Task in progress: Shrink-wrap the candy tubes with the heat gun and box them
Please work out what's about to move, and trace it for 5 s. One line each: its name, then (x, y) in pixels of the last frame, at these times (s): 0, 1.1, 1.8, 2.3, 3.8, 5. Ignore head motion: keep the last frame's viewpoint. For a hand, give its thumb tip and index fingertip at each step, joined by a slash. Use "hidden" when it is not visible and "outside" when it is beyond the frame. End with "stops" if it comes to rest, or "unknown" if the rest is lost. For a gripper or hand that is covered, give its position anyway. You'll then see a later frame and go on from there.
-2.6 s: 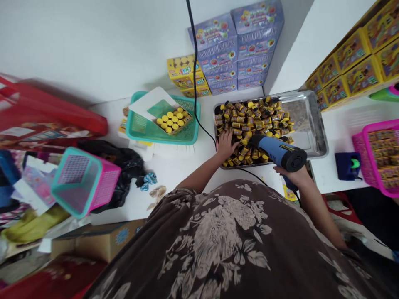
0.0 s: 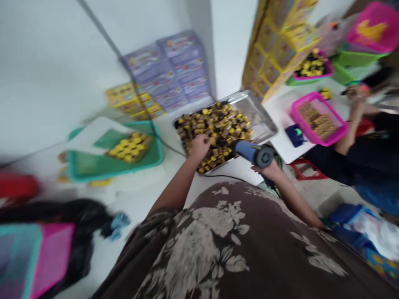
blue heat gun: (254, 154) (241, 132) (245, 141) (249, 140) (238, 148) (239, 138)
left hand: (208, 143)/(207, 143) (200, 168)/(201, 169) (213, 136)/(216, 135) (214, 134)/(213, 133) (203, 151)/(201, 150) (197, 161)/(193, 157)
right hand: (248, 169)/(254, 165) (236, 146)/(241, 142) (239, 156)/(244, 153) (242, 155)/(245, 151) (236, 165)/(239, 160) (235, 153)/(239, 149)

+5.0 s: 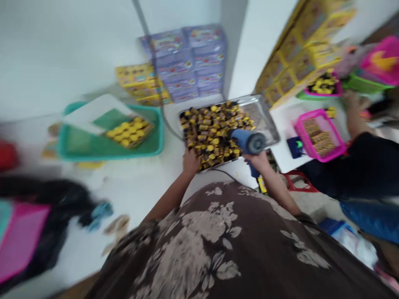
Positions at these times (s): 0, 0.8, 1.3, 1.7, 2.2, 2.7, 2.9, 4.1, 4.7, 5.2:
blue heat gun: (247, 141) (247, 152) (244, 150) (247, 151) (260, 154) (256, 150) (254, 153) (252, 154) (252, 150) (251, 144)
left hand: (199, 157)/(195, 152) (202, 160)/(198, 157) (203, 159)/(201, 159) (202, 157)/(201, 156) (203, 149)/(202, 149) (210, 140)/(210, 142) (216, 166)/(213, 159) (212, 161)/(212, 157) (196, 139)/(198, 135) (192, 123)/(191, 121)
right hand: (241, 156)/(245, 153) (242, 166)/(245, 160) (240, 166)/(242, 158) (242, 168)/(245, 159) (253, 168)/(256, 166) (249, 165)/(253, 161) (246, 169)/(251, 164) (244, 171)/(249, 165) (245, 166)/(249, 161) (244, 160)/(247, 156)

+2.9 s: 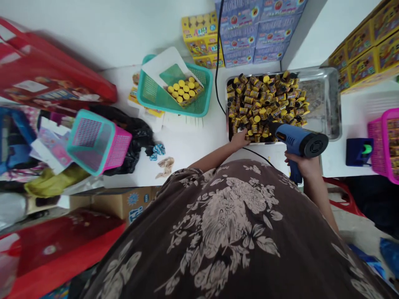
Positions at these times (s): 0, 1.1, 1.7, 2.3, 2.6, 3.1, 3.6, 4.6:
blue heat gun: (299, 140) (296, 140) (298, 136) (299, 129) (302, 129) (305, 124) (311, 127) (304, 114)
left hand: (248, 143)/(247, 135) (245, 137)/(247, 133) (236, 111)/(239, 107) (237, 93)/(236, 89) (243, 101)/(240, 98) (251, 90)/(251, 90) unknown
right hand: (282, 154)/(289, 152) (280, 156)/(287, 152) (282, 151)/(288, 148) (284, 144)/(288, 142) (286, 143)/(290, 142) (288, 139)/(292, 138) (292, 140)/(297, 139) (286, 127)/(293, 127)

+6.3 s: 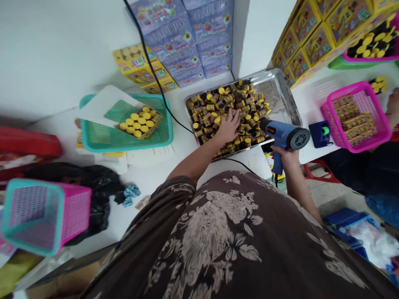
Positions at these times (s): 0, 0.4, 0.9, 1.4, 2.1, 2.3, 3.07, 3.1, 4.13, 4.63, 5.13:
blue heat gun: (286, 135) (268, 120) (273, 111) (279, 112) (299, 127) (311, 129) (318, 120) (318, 119) (290, 101) stops
left hand: (240, 133)/(242, 120) (231, 141)/(232, 133) (218, 98)/(215, 98) (222, 116)/(219, 107) (237, 163)/(235, 167) (226, 168)/(223, 167) (206, 94)/(203, 96) (210, 90)/(208, 93) (231, 106)/(236, 95) (219, 128)/(214, 122) (202, 136)/(191, 130)
right hand: (270, 146)/(277, 145) (255, 134)/(261, 132) (258, 127)/(264, 127) (265, 128)/(269, 128) (277, 137)/(282, 135) (287, 140)/(292, 135) (299, 127)/(303, 127) (298, 126)/(303, 126) (280, 111)/(285, 115) (261, 94)/(261, 92) (232, 94)/(231, 96)

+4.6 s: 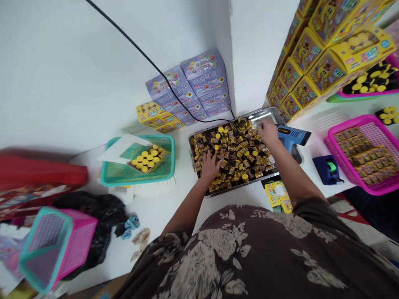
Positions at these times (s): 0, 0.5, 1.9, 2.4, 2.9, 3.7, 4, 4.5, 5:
open display box of candy tubes: (147, 159) (147, 159) (147, 159) (148, 157) (148, 156) (179, 203) (189, 210) (191, 207) (192, 205)
yellow-capped candy tube: hidden hidden hidden hidden hidden (198, 190) (209, 196) (204, 196) hidden
left hand: (220, 160)/(216, 153) (204, 168)/(195, 162) (155, 177)/(152, 172) (140, 157)/(148, 157) (147, 158)/(145, 156) (177, 211)/(177, 197) (186, 219)/(184, 204) (194, 211)/(198, 205) (198, 202)/(201, 195)
right hand: (260, 128)/(260, 126) (233, 128)/(233, 130) (238, 202)/(240, 202) (230, 189)/(234, 188) (218, 197)/(224, 195) (195, 191)/(194, 190) (211, 200)/(210, 199) (208, 204)/(209, 203) (209, 204)/(207, 200)

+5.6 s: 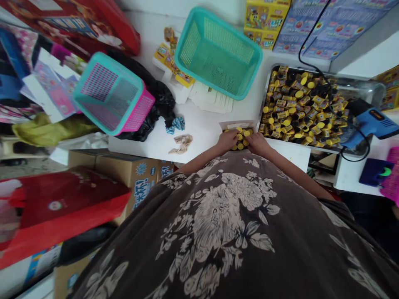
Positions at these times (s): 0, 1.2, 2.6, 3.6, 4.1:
yellow-capped candy tube: hidden hidden (274, 127) (256, 132) hidden
left hand: (237, 137)/(240, 133) (235, 143)/(230, 136) (235, 135)/(236, 130) (245, 139)/(245, 132) (245, 139)/(246, 130)
right hand: (248, 144)/(245, 141) (253, 135)/(251, 131) (276, 127)/(273, 126) (258, 136)/(257, 130) (259, 129)/(259, 127)

